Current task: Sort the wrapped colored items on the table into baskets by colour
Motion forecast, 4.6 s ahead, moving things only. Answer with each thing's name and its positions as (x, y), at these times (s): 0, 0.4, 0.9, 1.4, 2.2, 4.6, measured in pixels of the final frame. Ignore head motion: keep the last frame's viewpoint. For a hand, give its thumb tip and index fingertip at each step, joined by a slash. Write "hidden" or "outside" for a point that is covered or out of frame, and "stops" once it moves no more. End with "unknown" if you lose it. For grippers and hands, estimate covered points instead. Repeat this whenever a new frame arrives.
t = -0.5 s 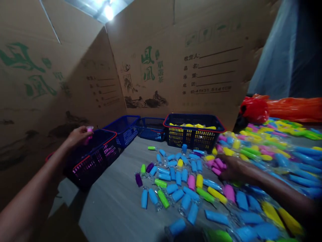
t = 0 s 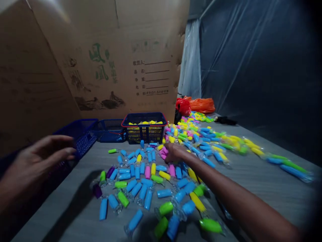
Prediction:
bunch of pink wrapped items: (164, 153) (172, 142) (171, 142) (163, 145) (159, 151) hidden
right hand: (167, 162)/(166, 152) (171, 150)/(173, 145) (170, 150)/(171, 145) (165, 154)/(164, 147) (153, 146)/(158, 149) (173, 158)/(170, 157)

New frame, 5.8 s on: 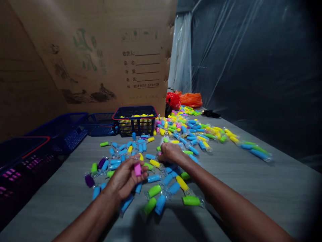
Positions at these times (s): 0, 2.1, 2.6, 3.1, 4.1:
bunch of blue wrapped items: hidden (161, 202) (162, 202) (157, 191) (155, 170)
right hand: (162, 156)/(163, 154) (205, 157)/(201, 157) (189, 178)/(186, 178) (179, 188)/(175, 190) (178, 174)/(172, 170)

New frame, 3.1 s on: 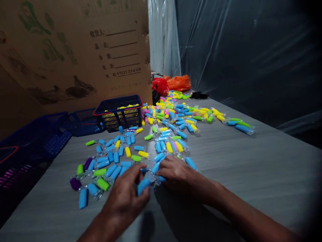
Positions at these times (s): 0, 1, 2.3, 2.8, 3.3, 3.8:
bunch of blue wrapped items: (144, 184) (143, 162) (132, 166) (137, 177) (140, 181) (141, 186)
left hand: (145, 184)/(147, 168) (144, 166)/(146, 163) (128, 158)/(134, 156) (127, 168)/(139, 157) (126, 167)/(138, 160) unknown
right hand: (165, 177)/(161, 180) (166, 163)/(159, 160) (166, 143)/(166, 140) (134, 175)/(129, 154) (134, 176)/(135, 145) (135, 168)/(135, 145)

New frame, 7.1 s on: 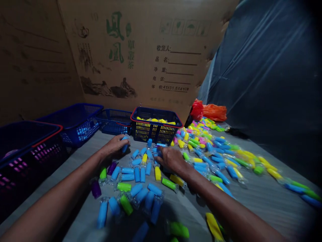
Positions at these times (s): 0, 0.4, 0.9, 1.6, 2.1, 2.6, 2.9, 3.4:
bunch of blue wrapped items: (125, 143) (140, 148) (143, 147) (130, 141) (132, 146) (142, 153) (145, 156) (149, 159)
bunch of blue wrapped items: (157, 154) (158, 157) (158, 156) (156, 154) (159, 158) (169, 152) (173, 157) (180, 161)
left hand: (130, 143)/(129, 144) (144, 153)/(140, 149) (144, 157)/(144, 149) (131, 138)/(136, 137) (128, 137)/(136, 137) (140, 144)/(144, 144) (144, 146)/(149, 148) (148, 150)/(153, 151)
right hand: (157, 157)/(160, 152) (161, 161)/(159, 150) (160, 160)/(157, 148) (159, 161)/(158, 152) (161, 166)/(160, 156) (168, 158)/(164, 144) (172, 164)/(166, 146) (176, 166)/(170, 147)

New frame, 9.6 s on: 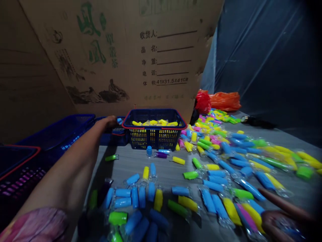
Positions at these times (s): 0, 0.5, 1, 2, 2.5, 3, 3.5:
bunch of blue wrapped items: hidden hidden hidden outside (269, 234) hidden hidden
bunch of blue wrapped items: hidden hidden hidden (154, 173) (123, 160) (122, 194) (129, 177)

